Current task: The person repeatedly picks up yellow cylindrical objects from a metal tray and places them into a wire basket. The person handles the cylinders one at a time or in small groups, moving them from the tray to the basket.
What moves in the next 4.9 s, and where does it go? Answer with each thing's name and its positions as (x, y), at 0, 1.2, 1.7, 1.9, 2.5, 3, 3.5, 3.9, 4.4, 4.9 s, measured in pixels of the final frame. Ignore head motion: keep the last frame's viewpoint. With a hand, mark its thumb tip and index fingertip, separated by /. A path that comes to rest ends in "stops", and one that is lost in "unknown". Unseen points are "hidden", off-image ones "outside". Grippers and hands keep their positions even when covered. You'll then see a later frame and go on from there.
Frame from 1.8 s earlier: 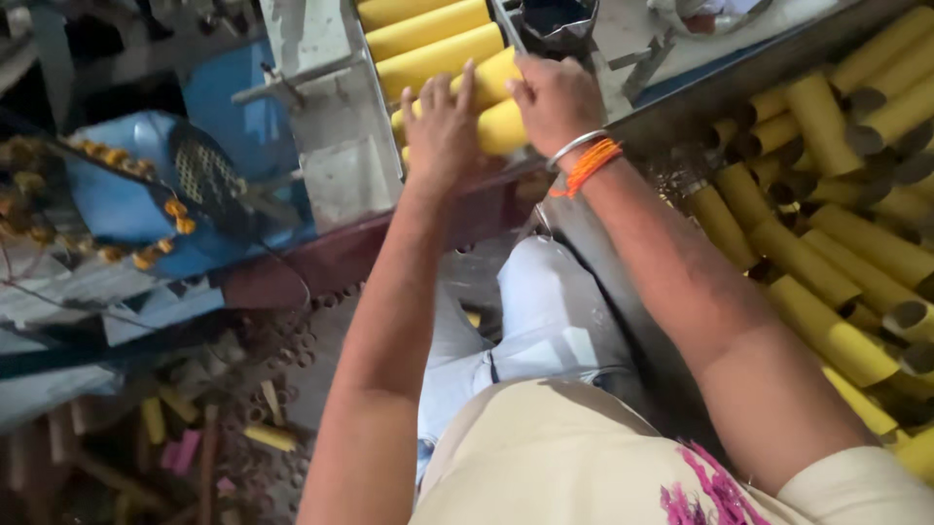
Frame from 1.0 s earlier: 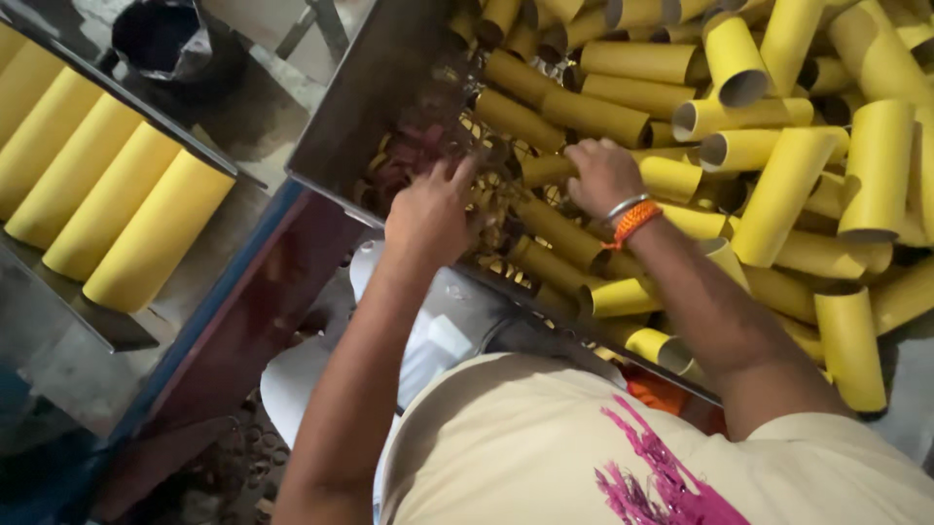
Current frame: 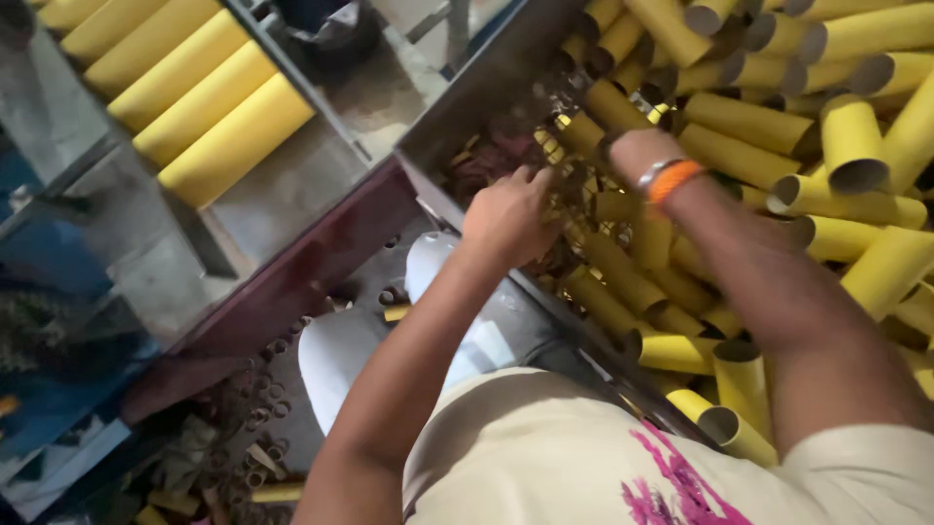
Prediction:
pair of yellow cardboard tubes: (601, 124) (251, 176) (180, 138) stops
pair of yellow cardboard tubes: hidden hidden (583, 152) (590, 154) (586, 223) (525, 115) (334, 147) (287, 153) (234, 167) (185, 149)
left hand: (563, 221)/(550, 173) (324, 209)/(231, 131) (462, 191)/(410, 114) (537, 206)/(511, 136) (515, 199)/(502, 157) (417, 209)/(362, 155) outside outside outside (399, 428)/(395, 401)
right hand: (624, 155)/(618, 155) (307, 110)/(308, 105) (594, 192)/(596, 173) (589, 212)/(590, 171) (593, 236)/(577, 218) (620, 99)/(642, 42) (394, 106)/(395, 77) (336, 113)/(320, 90) (293, 109)/(268, 103) (588, 188)/(578, 173)

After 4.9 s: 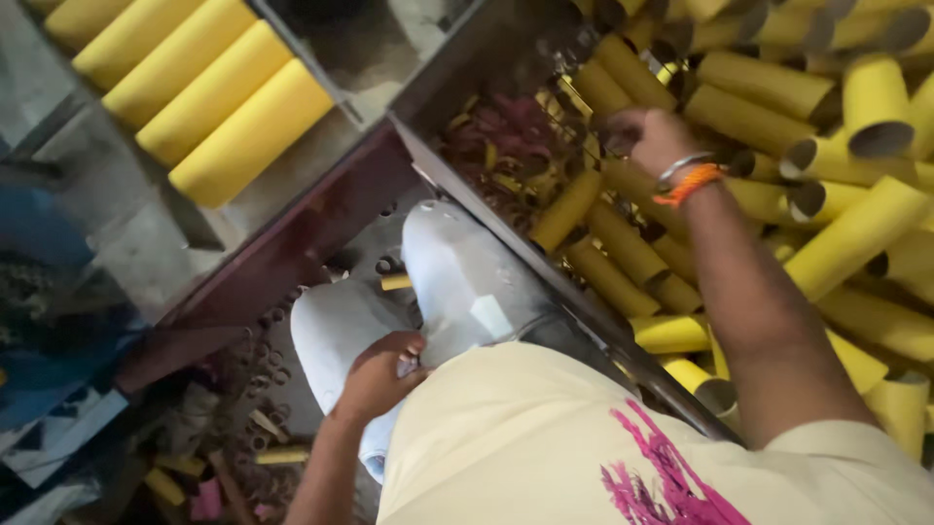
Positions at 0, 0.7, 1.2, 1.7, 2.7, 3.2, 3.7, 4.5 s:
pair of yellow cardboard tubes: hidden hidden (632, 187) (610, 186) (257, 87) (192, 47) stops
pair of yellow cardboard tubes: (620, 85) (620, 85) (620, 85) (620, 85) (620, 85) (620, 85) (632, 88) (492, 27)
left hand: (424, 374)/(419, 347) (435, 357)/(443, 333) (496, 305)/(496, 282) (437, 293)/(432, 271) (308, 162)/(209, 56) (556, 148)/(539, 66) (563, 144)/(545, 99) (519, 372)/(523, 360)
right hand: (621, 137)/(611, 121) (562, 189)/(562, 153) (628, 157)/(602, 140) (612, 188)/(607, 183) (335, 8)/(340, 4) (656, 136)/(676, 109) (655, 103)/(682, 89) outside

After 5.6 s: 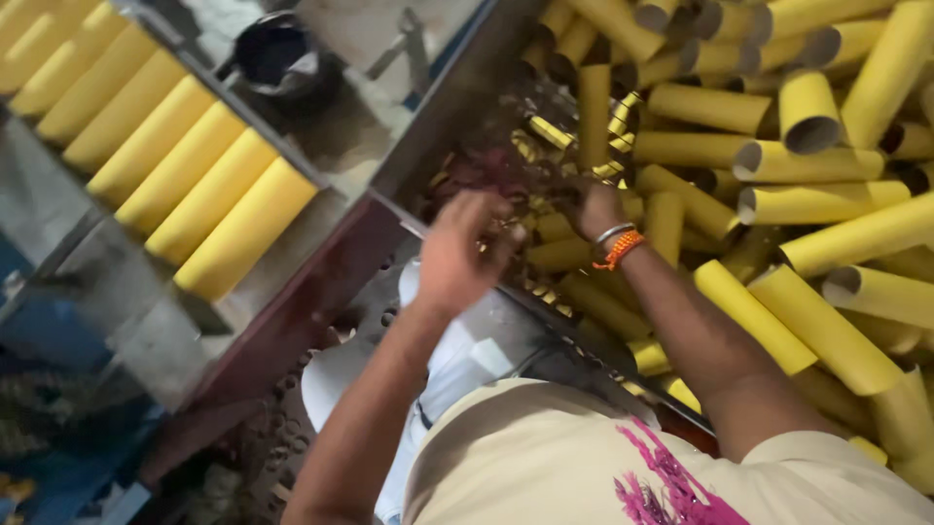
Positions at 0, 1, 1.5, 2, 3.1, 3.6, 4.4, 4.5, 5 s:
pair of yellow cardboard tubes: hidden (613, 43) (572, 133) (279, 156) (148, 172) stops
pair of yellow cardboard tubes: (566, 241) (566, 241) (566, 241) hidden (561, 245) (558, 235) (380, 117) (333, 137) (216, 203)
left hand: (515, 236)/(502, 215) (529, 225)/(497, 207) (522, 210)/(487, 159) (343, 235)/(186, 149) (513, 224)/(488, 163) (508, 221)/(483, 174) (189, 284)/(188, 277) (135, 287)/(139, 281) (266, 265)/(115, 188)
right hand: (559, 201)/(558, 187) (658, 58)/(687, 41) (626, 105)/(631, 82) (326, 100)/(306, 64) (576, 220)/(589, 188) (586, 224)/(604, 189) (455, 60)/(453, 8) (393, 76)/(385, 24) (226, 156)/(194, 127)

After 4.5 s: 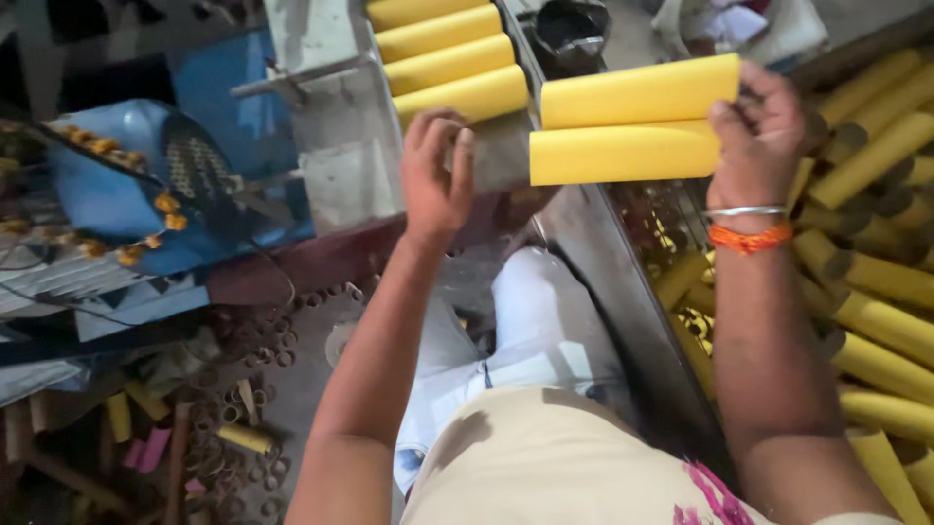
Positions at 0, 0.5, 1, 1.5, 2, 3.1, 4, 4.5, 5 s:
pair of yellow cardboard tubes: (635, 121) (512, 119) (472, 140) (457, 85) (457, 85) (457, 85) (457, 85) hidden hidden
pair of yellow cardboard tubes: hidden hidden hidden (666, 296) (672, 321) (723, 103) (454, 66) stops
left hand: (466, 135)/(463, 134) (515, 182)/(479, 67) (515, 181)/(492, 95) (699, 269)/(704, 214) (690, 251)/(692, 210) (607, 176)/(589, 154) (614, 173)/(608, 84) (676, 220)/(682, 178) (673, 216)/(672, 184)
right hand: (715, 103)/(745, 67) (551, 91)/(552, 60) (678, 217)/(679, 205) (685, 290)/(706, 266) (666, 290)/(660, 269) (822, 101)/(843, 88) (735, 238)/(739, 230) (662, 281)/(668, 254) (691, 311)/(701, 301)

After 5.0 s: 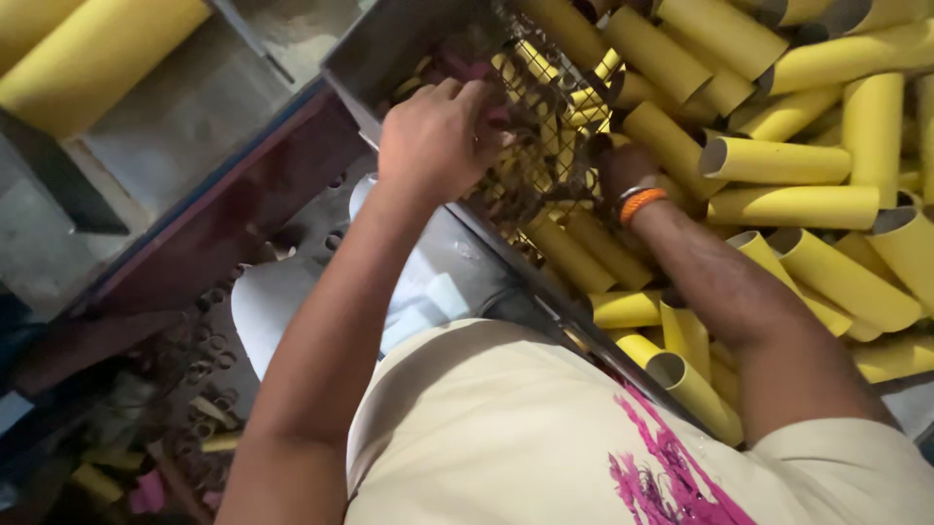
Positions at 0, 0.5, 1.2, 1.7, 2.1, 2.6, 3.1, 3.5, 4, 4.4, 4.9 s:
yellow cardboard tube: (610, 157) (626, 170) (231, 137) (96, 42) stops
yellow cardboard tube: hidden hidden hidden hidden hidden (601, 128) outside (217, 89) (85, 35) stops
yellow cardboard tube: hidden hidden hidden hidden hidden hidden (564, 117) (391, 100) (342, 130) (214, 135) (115, 29)
left hand: (501, 140)/(483, 102) (514, 150)/(493, 90) (220, 141)/(212, 74) (446, 133)/(415, 83) (509, 151)/(501, 111) (511, 153)/(493, 123) (490, 182)/(408, 48) (206, 115)/(168, 44) (262, 141)/(188, 73) (256, 151)/(205, 83) (426, 123)/(404, 69)
right hand: (606, 189)/(614, 173) (646, 116)/(624, 115) (491, 113)/(487, 91) (613, 164)/(621, 138) (594, 167)/(592, 142) (546, 165)/(536, 153) (657, 23)/(642, 16) outside (387, 46)/(379, 26) (476, 57)/(477, 28) (662, 121)/(662, 105)

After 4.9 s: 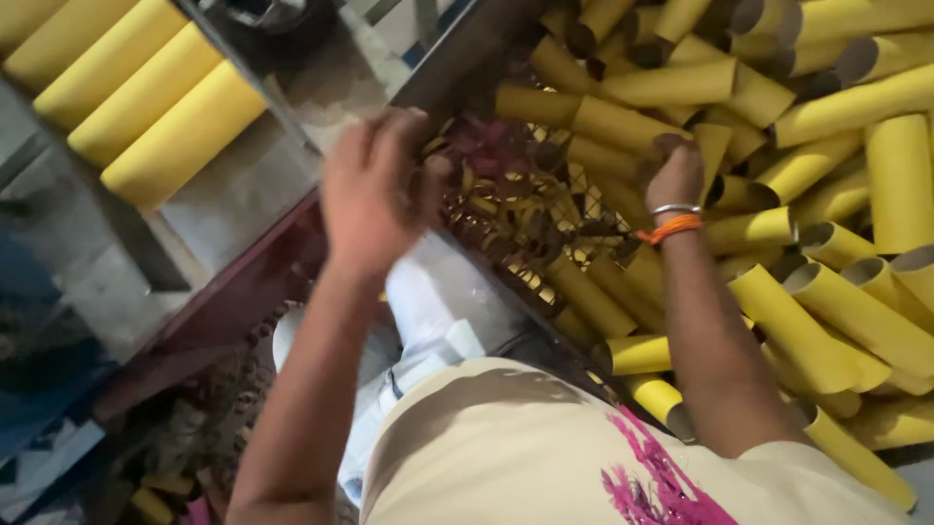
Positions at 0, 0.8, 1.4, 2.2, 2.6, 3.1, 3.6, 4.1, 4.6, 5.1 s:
pair of yellow cardboard tubes: hidden (578, 164) (277, 121) (178, 122) stops
pair of yellow cardboard tubes: hidden hidden hidden hidden hidden (578, 154) (591, 86) (225, 177) (210, 177) (210, 177)
left hand: (432, 167)/(412, 122) (497, 176)/(490, 166) (352, 191)/(190, 71) (500, 182)/(459, 102) (520, 186)/(499, 148) (529, 182)/(502, 164) (496, 186)/(421, 96) (309, 196)/(213, 115) (374, 164)/(303, 98) (542, 212)/(526, 162)
right hand: (657, 154)/(656, 140) (587, 181)/(578, 173) (337, 58)/(324, 14) (617, 164)/(629, 142) (655, 66)/(654, 29) (506, 174)/(507, 156) (668, 30)/(674, 22) (237, 133)/(244, 118) (621, 180)/(627, 162) (697, 156)/(710, 123)

